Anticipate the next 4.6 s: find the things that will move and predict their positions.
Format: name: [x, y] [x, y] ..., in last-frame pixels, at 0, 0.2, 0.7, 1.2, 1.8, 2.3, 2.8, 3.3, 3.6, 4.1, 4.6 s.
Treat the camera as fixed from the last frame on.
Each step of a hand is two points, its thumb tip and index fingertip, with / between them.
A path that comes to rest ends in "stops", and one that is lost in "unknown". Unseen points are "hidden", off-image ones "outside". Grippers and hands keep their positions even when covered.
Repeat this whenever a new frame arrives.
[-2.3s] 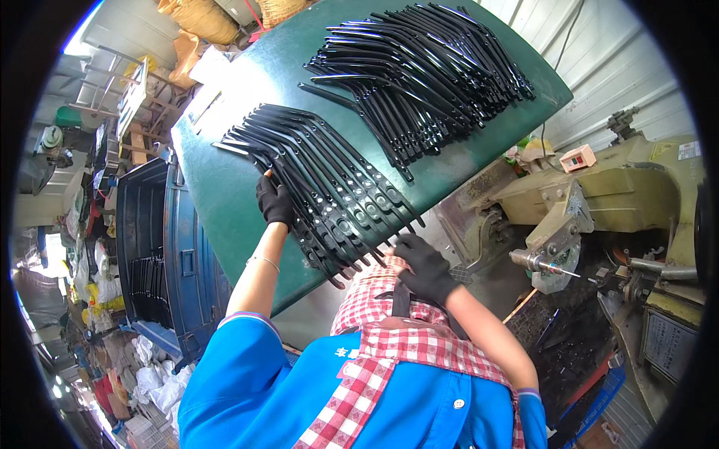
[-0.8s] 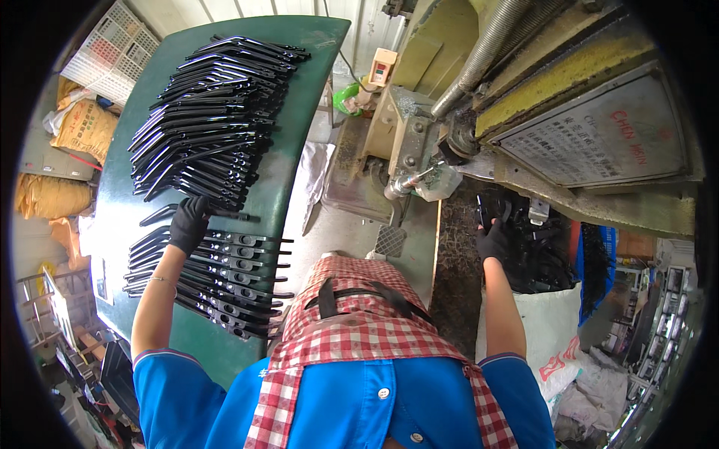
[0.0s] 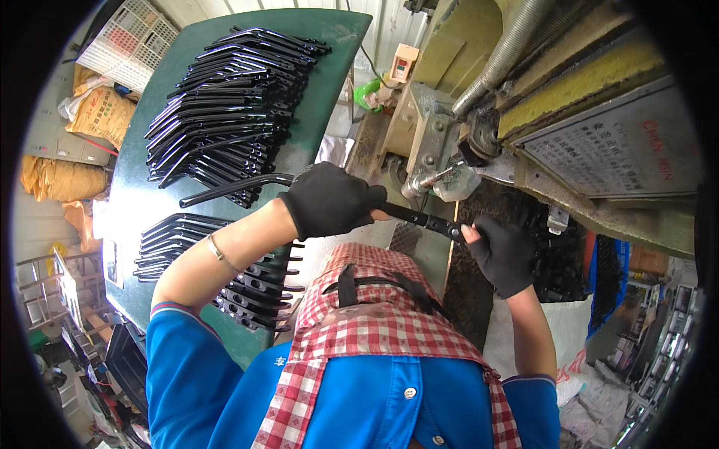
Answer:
black bent wiper arm: [317, 185] [317, 177] [338, 147] [338, 133] [343, 128] [332, 131] [242, 191] [213, 214] [220, 215] stops
small black wiper mounting head: [461, 232] [460, 229] [477, 190] [483, 183] [473, 181] [467, 186] [383, 209] [295, 222] stops
left hand: [378, 219]/[366, 199] [385, 213]/[372, 194] [402, 176]/[385, 162] [412, 167]/[399, 151] [405, 166]/[394, 151] [390, 165]/[388, 149] [283, 204]/[291, 198] [232, 208]/[227, 202] [226, 155]/[224, 142] [240, 155]/[235, 143] [239, 155]/[234, 144]
right hand: [465, 228]/[477, 233] [463, 225]/[475, 235] [484, 185]/[488, 171] [488, 182]/[490, 163] [481, 173]/[490, 166] [441, 216]/[442, 217] [451, 180]/[456, 179] [451, 179]/[455, 176] [453, 175]/[457, 172] [467, 174]/[467, 172] [457, 168]/[459, 168]

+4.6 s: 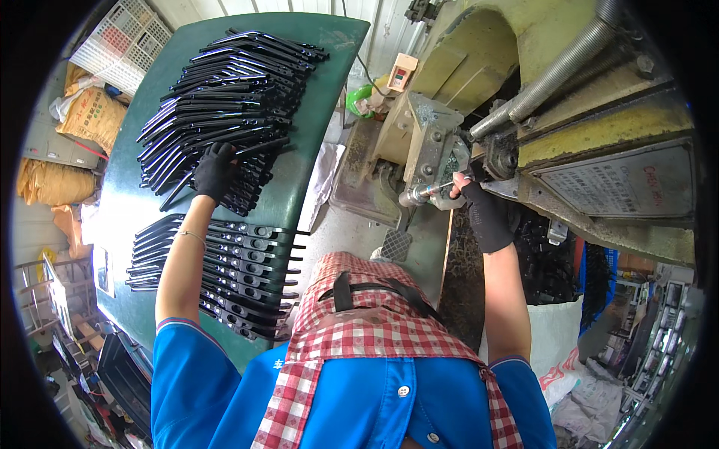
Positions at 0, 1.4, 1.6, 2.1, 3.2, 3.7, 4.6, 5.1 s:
black bent wiper arm: [219, 155] [337, 211] [327, 207] [332, 197] [337, 148] [340, 142] [204, 229] [210, 224]
small black wiper mounting head: hidden [483, 231] [468, 229] [467, 220] [470, 187] [466, 192] [294, 232] [294, 232]
left hand: [234, 162]/[230, 150] [377, 227]/[354, 214] [368, 226]/[347, 210] [377, 214]/[357, 203] [392, 179]/[375, 167] [386, 173]/[387, 159] [231, 246]/[240, 242] [205, 256]/[201, 254]
right hand: [455, 177]/[457, 178] [505, 221]/[502, 219] [487, 210]/[476, 225] [484, 204]/[479, 211] [485, 179]/[477, 181] [449, 200]/[448, 200] [446, 182]/[452, 185] [459, 175]/[460, 178]

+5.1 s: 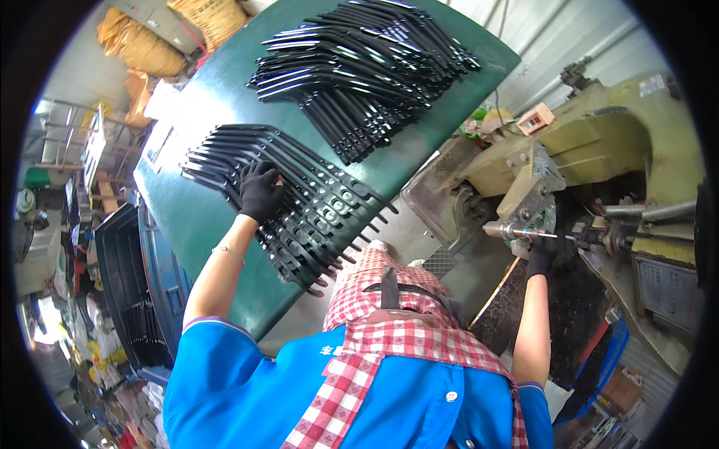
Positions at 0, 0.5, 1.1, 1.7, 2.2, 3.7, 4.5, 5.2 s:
black bent wiper arm: hidden hidden [316, 111] [439, 191] [437, 182] [486, 151] [435, 161] [297, 153]
small black wiper mounting head: hidden hidden hidden [529, 288] [527, 278] [542, 252] [545, 249] [384, 205]
left hand: [280, 181]/[277, 178] [308, 144]/[324, 138] [329, 126]/[343, 113] [478, 238]/[481, 220] [478, 234]/[481, 221] [512, 206]/[514, 194] [492, 217]/[505, 215] [291, 183]/[284, 183]
right hand: [534, 230]/[533, 233] [548, 228]/[547, 223] [569, 315]/[576, 306] [520, 289]/[533, 270] [517, 284]/[530, 263] [542, 260]/[555, 246] [517, 229]/[522, 231] [525, 228]/[530, 229]

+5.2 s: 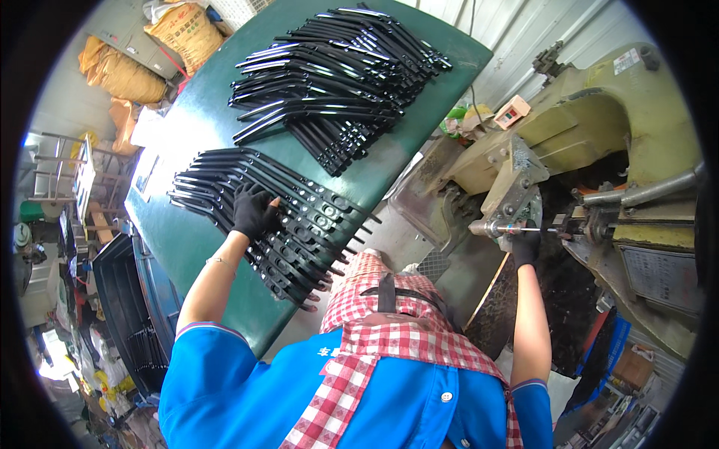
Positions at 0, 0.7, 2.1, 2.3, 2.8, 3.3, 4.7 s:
black bent wiper arm: hidden hidden [378, 172] [410, 198] [412, 199] [413, 206] [446, 146]
small black wiper mounting head: hidden hidden hidden [538, 284] [503, 273] [500, 263] [546, 236]
left hand: [276, 201]/[269, 202] [267, 201]/[263, 200] [401, 191]/[393, 175] [437, 224]/[421, 200] [444, 236]/[427, 212] [440, 236]/[426, 215] [481, 190]/[466, 169]
right hand: [513, 224]/[518, 225] [544, 228]/[547, 220] [574, 315]/[584, 314] [533, 288]/[539, 278] [497, 280]/[511, 270] [506, 274]/[514, 258] [534, 240]/[552, 226]

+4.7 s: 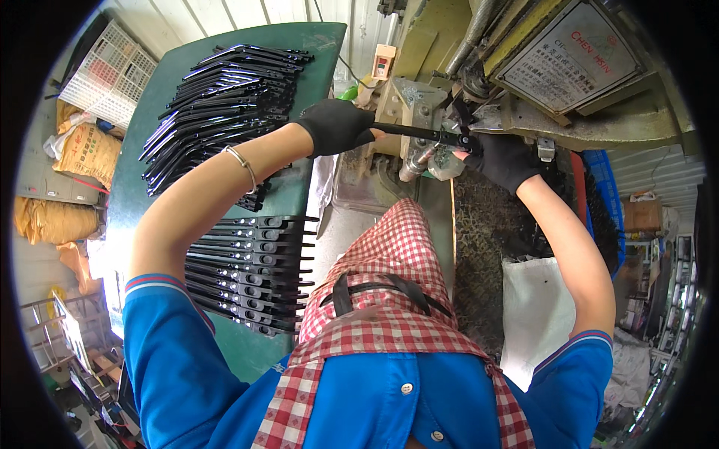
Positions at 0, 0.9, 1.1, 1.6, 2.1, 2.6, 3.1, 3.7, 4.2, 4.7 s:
black bent wiper arm: [331, 122] [339, 122] [339, 124] [329, 145] [219, 224] [219, 224] hidden hidden hidden hidden
black bent wiper arm: hidden hidden hidden hidden [221, 182] [221, 182] [220, 178] [317, 173] [322, 173] [335, 155]
small black wiper mounting head: [472, 145] [460, 158] [461, 161] [479, 153] [305, 222] [305, 222] [305, 222] hidden hidden hidden
small black wiper mounting head: hidden hidden hidden hidden hidden hidden hidden [482, 192] [463, 210] [464, 185]
left hand: [379, 139]/[359, 130] [385, 142]/[382, 134] [384, 144]/[382, 134] [384, 159]/[388, 146] [218, 260]/[219, 258] [215, 245]/[207, 240] [234, 185]/[235, 173] [349, 180]/[347, 165] [380, 192]/[360, 180] [393, 172]/[370, 162]
right hand: [456, 152]/[468, 131] [451, 183]/[461, 168] [431, 214]/[431, 209] [440, 161]/[448, 160] [450, 148]/[451, 151] [456, 141]/[454, 141] [501, 213]/[505, 209] [487, 196]/[479, 179] [447, 214]/[455, 197] [451, 184]/[461, 168]

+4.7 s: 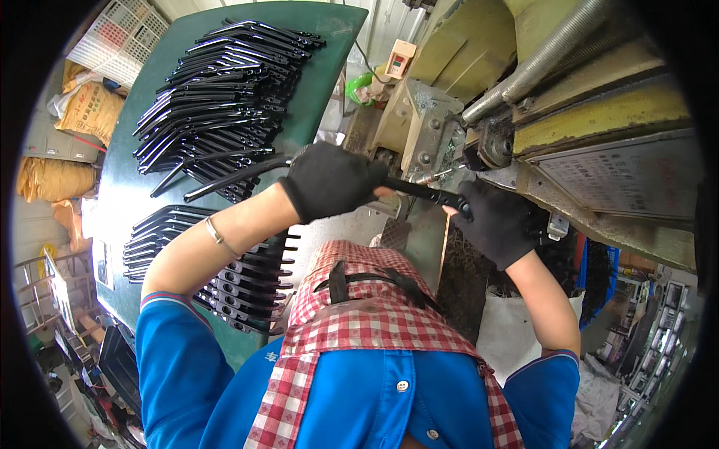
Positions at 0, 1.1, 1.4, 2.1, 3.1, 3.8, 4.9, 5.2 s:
black bent wiper arm: [326, 165] [341, 116] [334, 118] [339, 131] [213, 215] [213, 215] hidden hidden
black bent wiper arm: [206, 157] [206, 157] [206, 157] [206, 157] [203, 163] [213, 157] [269, 169] [298, 190]
small black wiper mounting head: [463, 207] [460, 171] [472, 189] [482, 170] [291, 222] [291, 222] [291, 222] hidden
left hand: [386, 196]/[363, 180] [393, 151]/[382, 134] [375, 150]/[372, 136] [402, 162]/[416, 152] [233, 160]/[231, 149] [234, 161]/[234, 148] [294, 172]/[310, 158] [346, 203]/[344, 187]
right hand: [447, 213]/[462, 197] [453, 188]/[462, 175] [462, 196]/[475, 182] [443, 169]/[452, 170] [456, 164]/[454, 166] [462, 160]/[458, 156] [513, 195]/[523, 192] [541, 233]/[538, 232]

